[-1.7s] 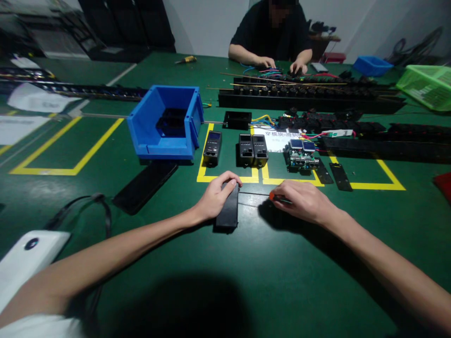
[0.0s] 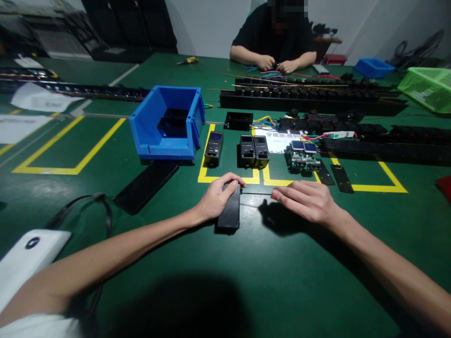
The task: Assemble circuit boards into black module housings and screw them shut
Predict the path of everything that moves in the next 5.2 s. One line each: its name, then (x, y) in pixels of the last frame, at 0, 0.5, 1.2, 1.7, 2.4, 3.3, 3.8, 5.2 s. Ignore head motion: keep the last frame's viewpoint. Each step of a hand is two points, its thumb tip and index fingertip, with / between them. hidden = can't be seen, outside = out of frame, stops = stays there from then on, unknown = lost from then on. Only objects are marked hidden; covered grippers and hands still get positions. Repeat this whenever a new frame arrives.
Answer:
right hand: (281, 200)/(273, 199) (274, 204)/(275, 201) (273, 203)/(273, 198) (277, 201)/(275, 200) (271, 204)/(274, 201) (272, 206)/(272, 203) (269, 204)/(273, 201) (274, 201)/(272, 195)

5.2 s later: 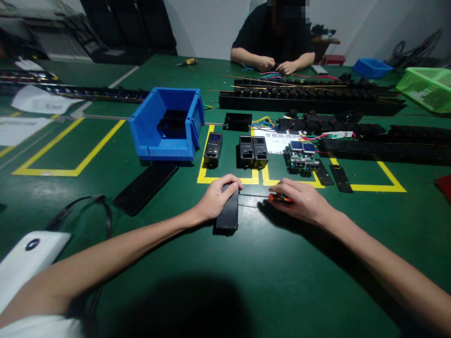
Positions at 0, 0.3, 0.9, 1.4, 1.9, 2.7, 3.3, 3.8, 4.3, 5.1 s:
right hand: (273, 201)/(271, 195) (279, 200)/(272, 199) (272, 205)/(274, 204) (271, 204)/(271, 198) (272, 203)/(272, 201) (269, 204)/(271, 204) (269, 204)/(269, 200) (274, 212)/(272, 205) stops

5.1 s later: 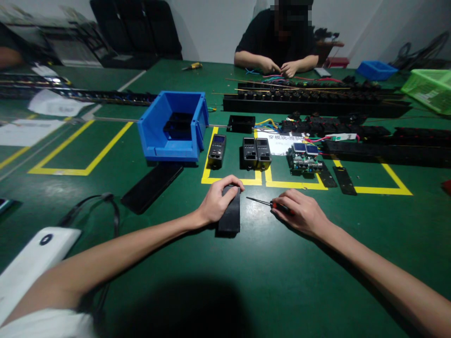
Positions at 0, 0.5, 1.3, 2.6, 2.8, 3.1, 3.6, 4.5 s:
black module housing: (230, 211) (230, 212) (234, 209) (251, 231) (250, 234) (253, 222) (252, 210) (255, 210)
orange and black screwdriver: (274, 205) (274, 204) (274, 205) (290, 210) stops
left hand: (238, 187)/(243, 191) (238, 188)/(242, 193) (240, 186)/(242, 187) (238, 282)/(249, 271) (244, 230)/(262, 194) (252, 212)/(265, 193) (254, 225)/(263, 200) (257, 226)/(262, 199)
right hand: (275, 211)/(274, 204) (276, 211)/(274, 204) (275, 211)/(274, 203) (270, 230)/(265, 214) (271, 227)/(264, 216) (274, 220)/(270, 208) (278, 219)/(272, 206) (275, 223)/(274, 198)

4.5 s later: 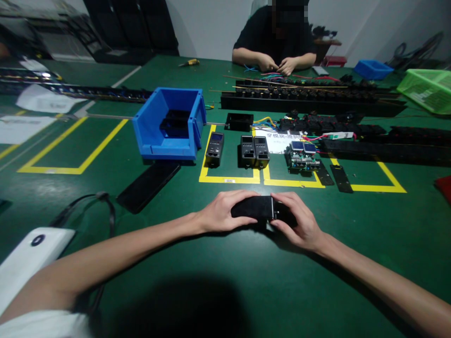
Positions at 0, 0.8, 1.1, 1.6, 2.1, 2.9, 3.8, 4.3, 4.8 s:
black module housing: (253, 208) (255, 209) (255, 208) (258, 204) (255, 207) (261, 210) (252, 202) (244, 194) (241, 193)
left hand: (255, 224)/(261, 197) (256, 227)/(258, 201) (256, 227)/(258, 197) (253, 220)/(250, 192) (254, 221)/(252, 195) (255, 228)/(260, 199) (249, 209)/(254, 181) (247, 197)/(248, 175) (243, 189)/(246, 174)
right hand: (273, 221)/(272, 196) (275, 225)/(275, 201) (277, 224)/(281, 197) (277, 221)/(279, 191) (273, 222)/(272, 197) (274, 222)/(277, 195) (283, 207)/(282, 189) (306, 187)/(305, 185) (306, 190)/(306, 189)

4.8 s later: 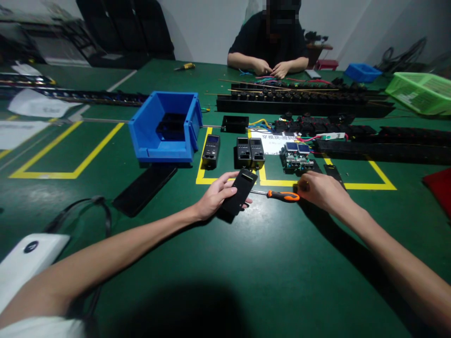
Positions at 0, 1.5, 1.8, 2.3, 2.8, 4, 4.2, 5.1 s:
left hand: (239, 189)/(242, 175) (246, 195)/(242, 167) (245, 194)/(242, 167) (244, 194)/(240, 165) stops
right hand: (301, 189)/(301, 189) (253, 197)/(251, 196) (253, 197)/(251, 195) (253, 195)/(250, 193) (255, 196)/(251, 194) (253, 194)/(253, 190) stops

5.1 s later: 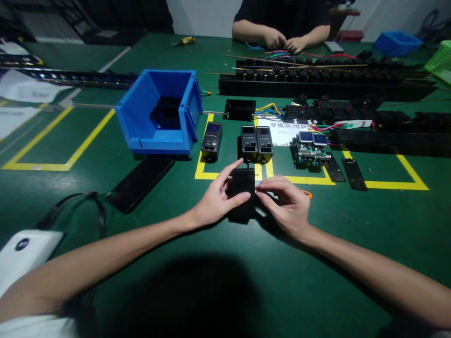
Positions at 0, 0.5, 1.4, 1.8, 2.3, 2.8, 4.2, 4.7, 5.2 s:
black module housing: (243, 193) (243, 194) (244, 194) (237, 191) (233, 188) (230, 186) (230, 189) stops
orange and black screwdriver: (309, 194) (309, 194) (309, 194) (309, 194) (279, 193) (287, 178) (283, 187) stops
left hand: (250, 196)/(242, 160) (250, 196)/(243, 161) (250, 197)/(244, 161) (241, 187)/(241, 163) (232, 177)/(239, 159) (235, 173)/(237, 168) (241, 176)/(239, 165) (243, 180)/(239, 164) (243, 180)/(238, 165)
right hand: (259, 195)/(260, 189) (259, 195)/(260, 189) (261, 196)/(261, 193) (258, 197)/(258, 190) (289, 197)/(288, 184) (298, 184)/(298, 178) (292, 192)/(294, 188) (306, 188)/(308, 181) (307, 185)/(306, 179)

